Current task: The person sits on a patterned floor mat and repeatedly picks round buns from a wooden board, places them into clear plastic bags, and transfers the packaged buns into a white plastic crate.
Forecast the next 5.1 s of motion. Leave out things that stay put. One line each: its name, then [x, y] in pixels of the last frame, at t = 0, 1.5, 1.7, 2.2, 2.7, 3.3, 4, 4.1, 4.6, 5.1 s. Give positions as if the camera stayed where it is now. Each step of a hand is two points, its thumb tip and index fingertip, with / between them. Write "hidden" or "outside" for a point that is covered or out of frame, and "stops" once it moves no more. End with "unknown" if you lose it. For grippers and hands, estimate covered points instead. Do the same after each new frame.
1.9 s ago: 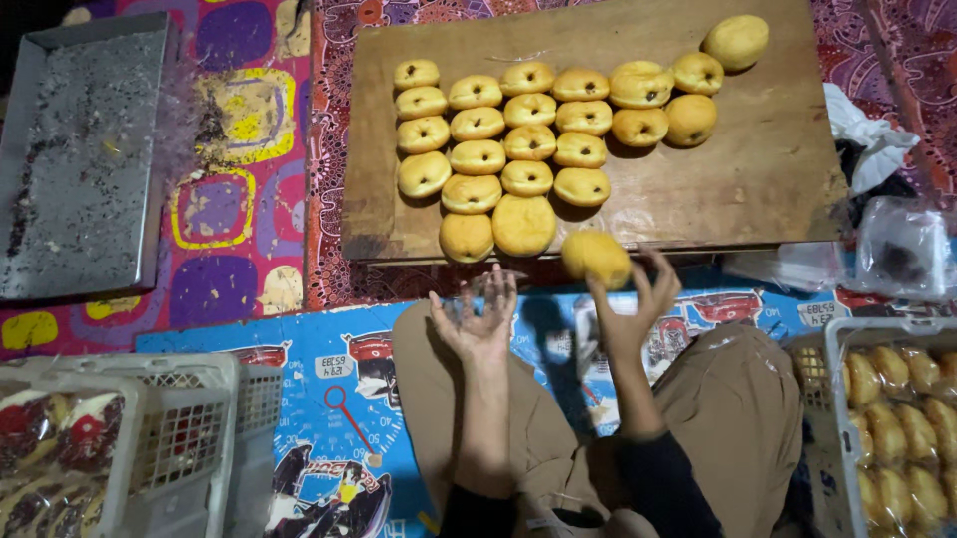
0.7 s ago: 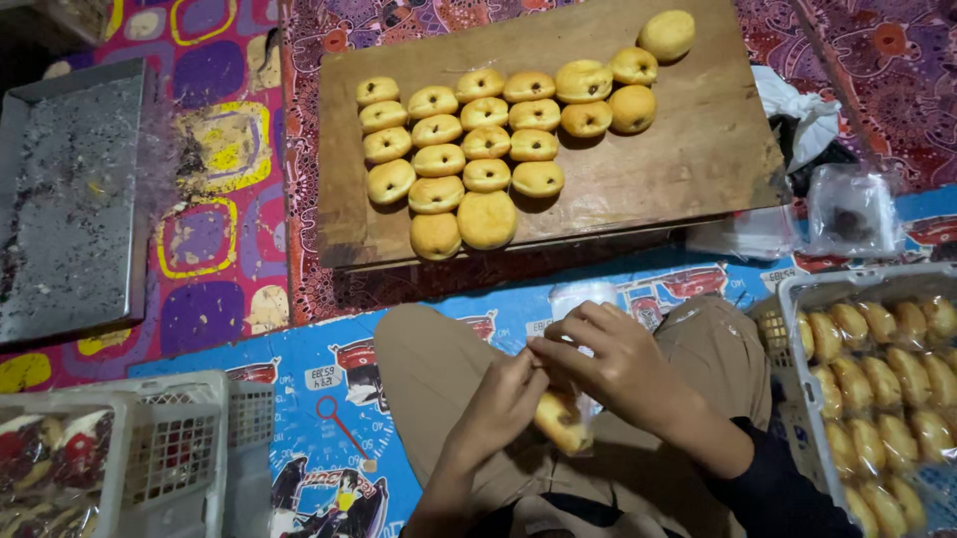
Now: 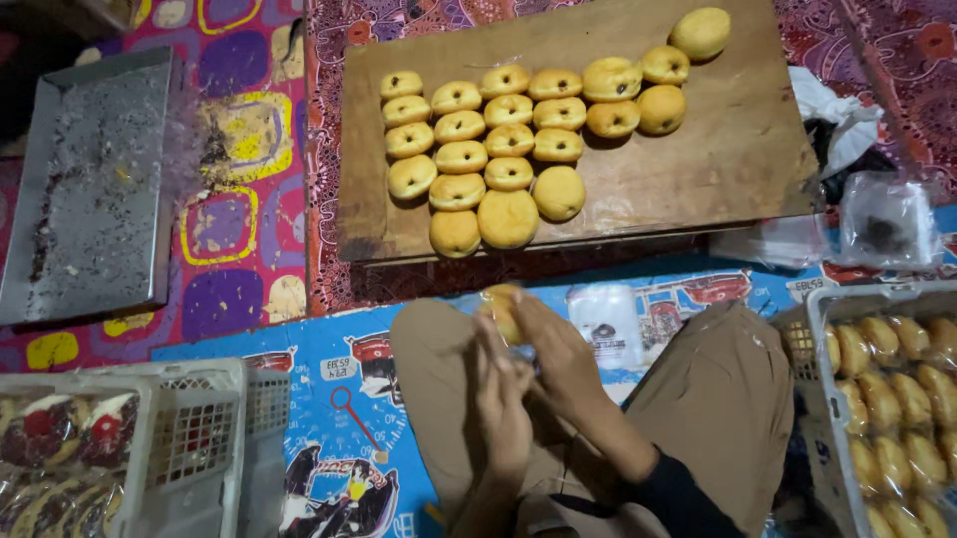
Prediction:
round golden bun: [502, 311] [532, 285] [529, 283] [525, 293] stops
round golden bun: [558, 193] [558, 193] [558, 193] [558, 193] [558, 193] [561, 179] [541, 273] [543, 255] [587, 347] [597, 397]
clear plastic bag with logo: [501, 317] [532, 288] [529, 286] [525, 295] stops
clear plastic bag with logo: hidden hidden hidden [600, 315] [665, 310] [456, 254] [524, 265] [532, 248] [583, 344] [600, 395]
left hand: [490, 357]/[475, 316] [527, 288]/[515, 277] [559, 304]/[543, 282] [584, 350]/[572, 330] [642, 317]/[656, 309] [422, 243]/[435, 232] [496, 269]/[502, 223] [505, 270]/[500, 213] [554, 290]/[559, 285] [580, 354]/[578, 353]
right hand: [524, 362]/[532, 301] [602, 309]/[602, 306] [599, 302]/[597, 299] [594, 305]/[593, 303] [652, 328]/[642, 313] [548, 214]/[586, 185] [537, 306]/[572, 249] [535, 301]/[571, 241] [592, 327]/[585, 312] [603, 367]/[590, 337]

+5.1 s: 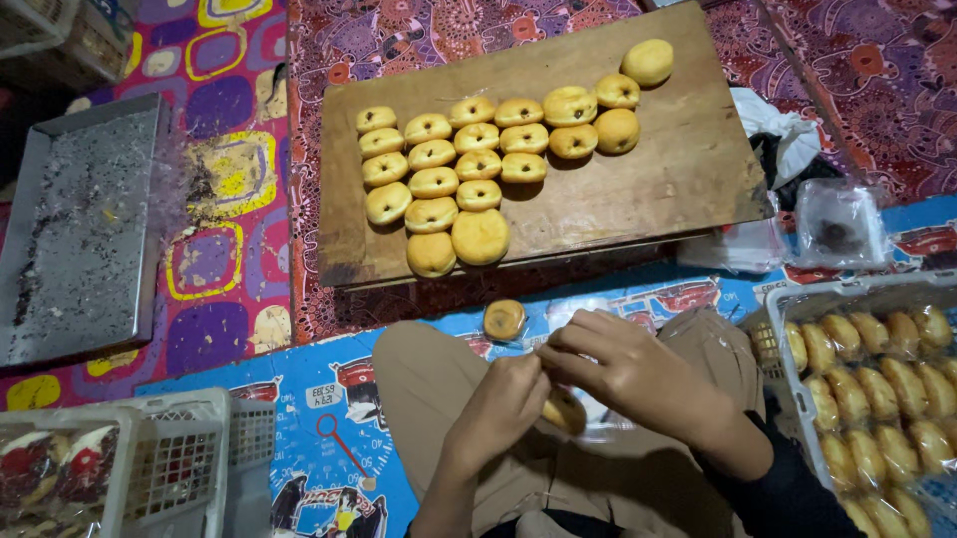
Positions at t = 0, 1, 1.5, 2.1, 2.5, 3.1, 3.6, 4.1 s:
round golden bun: [562, 409] [479, 406] [437, 367] [505, 318] [504, 311] [496, 316] stops
round golden bun: [523, 167] [523, 167] [523, 167] [523, 167] [523, 167] [523, 167] [523, 167] [540, 222]
clear plastic bag with logo: [565, 408] [480, 400] [438, 368] [504, 321] [506, 313] [497, 318] stops
clear plastic bag with logo: hidden hidden hidden hidden [577, 340] [646, 331] [446, 270] [441, 273]
left hand: [551, 373]/[550, 372] [441, 343]/[452, 346] [406, 371]/[404, 380] [490, 308]/[478, 315] [502, 315]/[487, 296] [634, 340]/[643, 333] [438, 248]/[438, 241] [386, 270]/[435, 243]
right hand: [570, 382]/[553, 353] [496, 358]/[470, 349] [478, 361]/[478, 370] [589, 330]/[587, 321] [587, 338]/[581, 317] [640, 353]/[631, 332] [532, 236]/[523, 238] [532, 239]/[560, 209]

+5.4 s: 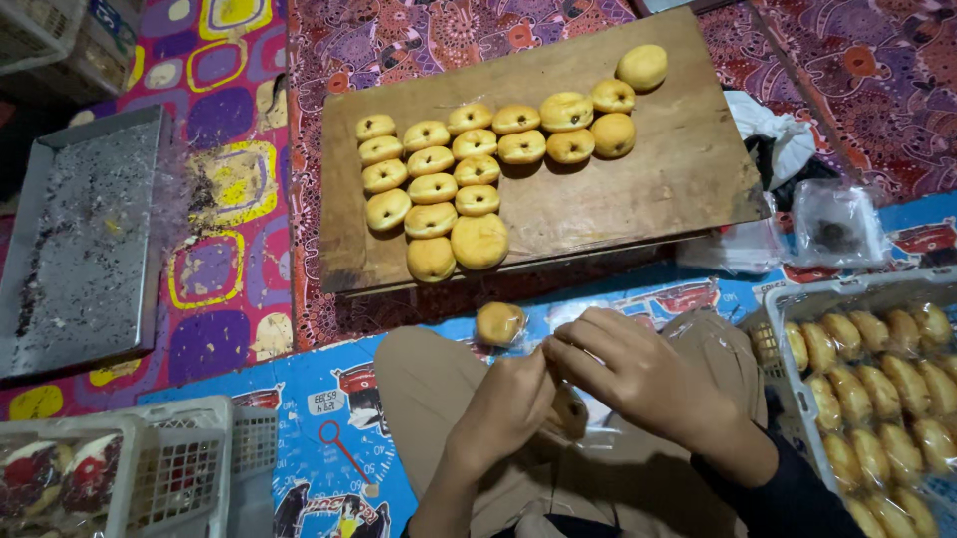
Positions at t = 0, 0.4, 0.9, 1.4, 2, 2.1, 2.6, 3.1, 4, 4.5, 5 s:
round golden bun: [499, 323] [499, 323] [499, 323] [499, 323] [499, 323] [499, 323] [499, 323] [648, 371] outside hidden hidden
round golden bun: [565, 412] [497, 347] [493, 340] [488, 332] [478, 407] [472, 399] [451, 383] [513, 329] outside hidden hidden
clear plastic bag with logo: [501, 324] [501, 324] [501, 324] [501, 324] [501, 324] [501, 324] [501, 324] [649, 372] outside hidden hidden
clear plastic bag with logo: [568, 411] [497, 337] [512, 354] [479, 331] [477, 397] [471, 391] [453, 383] [513, 329] outside hidden hidden
left hand: [551, 366]/[555, 356] [471, 330]/[482, 299] [514, 370]/[521, 334] [466, 367]/[439, 331] [439, 358]/[450, 358] [426, 349]/[434, 348] [428, 387]/[424, 387] [505, 307]/[488, 321] [697, 330]/[709, 332] [571, 300]/[587, 312] [485, 344]/[497, 341]
right hand: [572, 373]/[560, 343] [680, 292]/[681, 275] [538, 368]/[538, 345] [505, 380]/[529, 308] [503, 348]/[483, 347] [497, 328]/[488, 328] [484, 390]/[492, 393] [508, 327]/[553, 313] outside [893, 473]/[951, 477] [916, 397]/[912, 388]

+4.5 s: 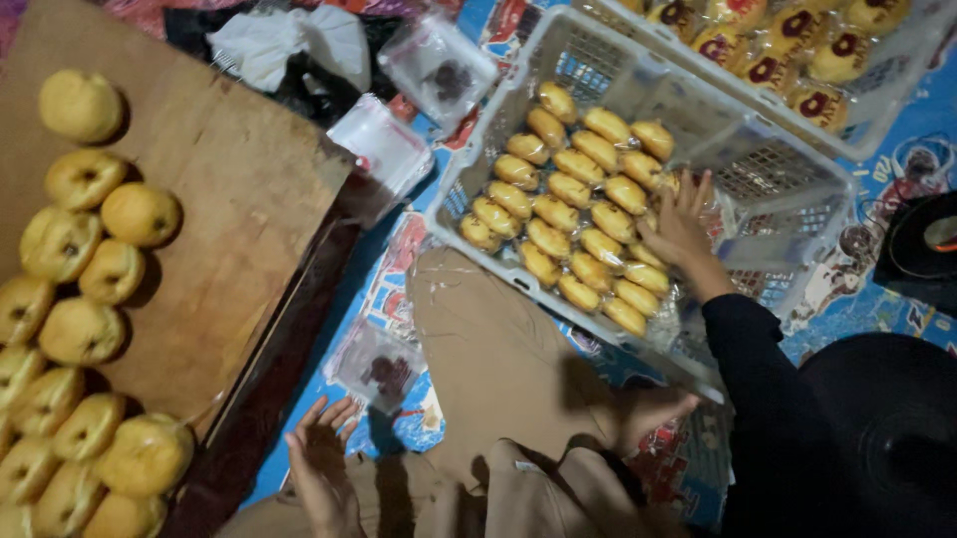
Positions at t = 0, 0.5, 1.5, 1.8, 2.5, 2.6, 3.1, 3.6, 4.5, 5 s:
round golden bun: [141, 214] [141, 214] [141, 214] [141, 214] outside outside outside outside outside outside
clear plastic bag with logo: hidden hidden [353, 379] [198, 493] outside outside outside outside outside outside
left hand: [287, 432]/[326, 395] [275, 534]/[290, 503] [407, 417]/[405, 391] [161, 504]/[158, 477] outside outside outside outside outside outside
right hand: [638, 220]/[665, 185] [591, 203]/[584, 197] [380, 393]/[356, 353] [252, 442]/[210, 405] outside/[213, 500] outside outside outside outside [266, 527]/[275, 529]

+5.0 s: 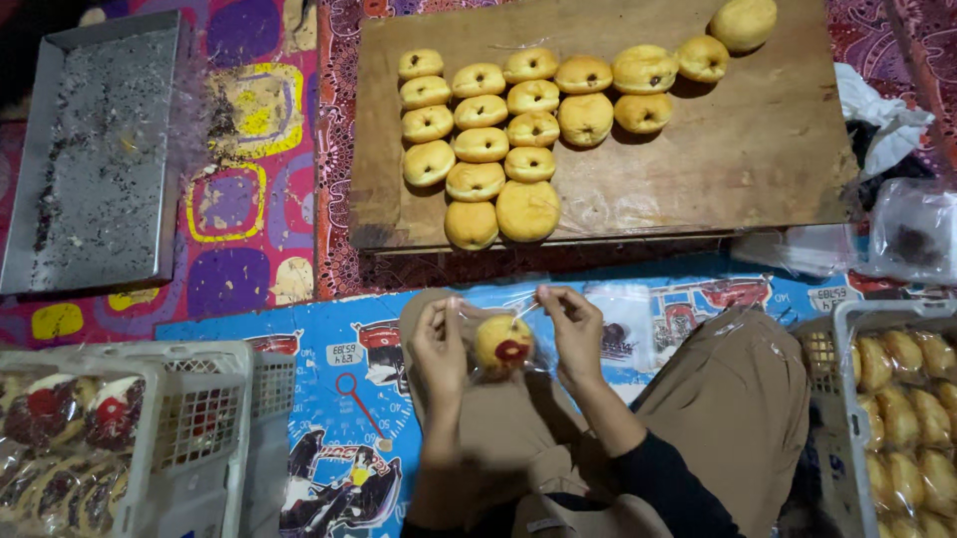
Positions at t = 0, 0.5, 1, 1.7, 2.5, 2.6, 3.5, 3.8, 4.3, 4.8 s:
round golden bun: [504, 344] [515, 329] [553, 295] [540, 295] stops
round golden bun: [643, 112] [643, 112] [643, 112] [643, 112] [562, 251] [561, 243] [611, 416] [594, 407] [531, 305] [514, 383]
clear plastic bag with logo: [505, 338] [514, 332] [553, 296] [540, 297] stops
clear plastic bag with logo: hidden hidden [620, 318] [655, 241] [519, 232] [541, 228] [617, 423] [598, 410] [521, 303] [514, 374]
left hand: [454, 306]/[461, 306] [496, 323]/[487, 331] [562, 301]/[550, 282] [622, 264]/[603, 214] [474, 223]/[494, 187] [493, 240]/[514, 191] [587, 353]/[606, 350] [577, 368]/[570, 371] [512, 347]/[485, 296] [479, 317]/[482, 321]
right hand: [545, 298]/[537, 305] [588, 333]/[593, 324] [618, 317]/[616, 315] [611, 323]/[606, 282] [574, 292]/[602, 236] [564, 296]/[594, 237] [601, 362]/[597, 335] [609, 361]/[606, 340] [555, 339]/[573, 278] [545, 320]/[524, 317]

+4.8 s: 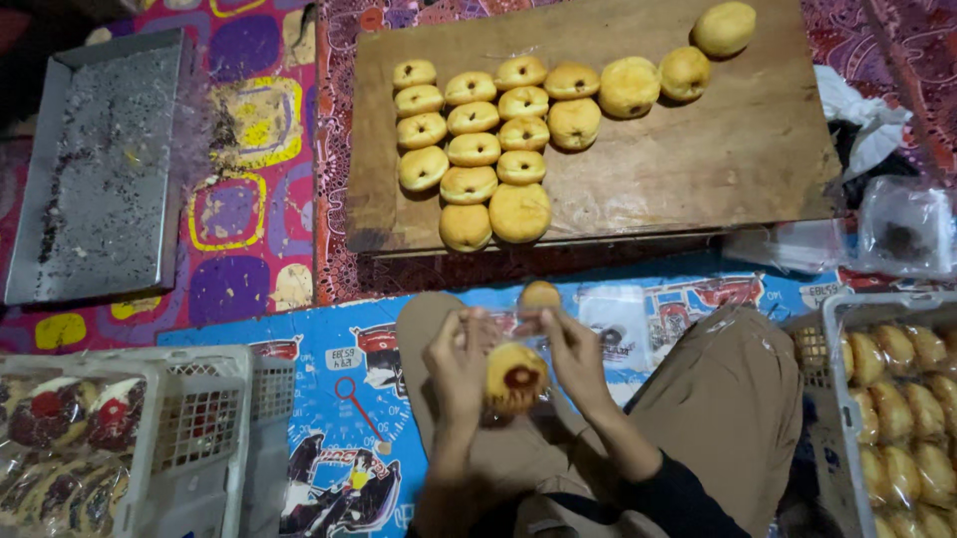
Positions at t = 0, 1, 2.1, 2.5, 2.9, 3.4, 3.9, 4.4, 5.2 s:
round golden bun: [514, 377] [543, 291] stops
round golden bun: [574, 123] [574, 123] [574, 123] [587, 154] [543, 271] [569, 270] [518, 246] [623, 364] [641, 381]
clear plastic bag with logo: [514, 368] [541, 294] stops
clear plastic bag with logo: hidden hidden [453, 240] [461, 245] [491, 260] [515, 266] [510, 246] [624, 356] [642, 374]
left hand: [479, 313]/[483, 319] [518, 290]/[513, 288] [429, 225]/[434, 221] [413, 233]/[434, 217] [456, 259]/[464, 220] [467, 276]/[480, 242] [506, 267]/[524, 185] [551, 296]/[538, 259] [619, 349]/[618, 329]
right hand: [544, 316]/[523, 314] [612, 312]/[612, 303] [567, 167]/[583, 165] [578, 176]/[612, 149] [555, 308]/[582, 248] [580, 310]/[614, 250] [554, 312]/[596, 245] [617, 303]/[621, 295] [646, 325]/[640, 316]

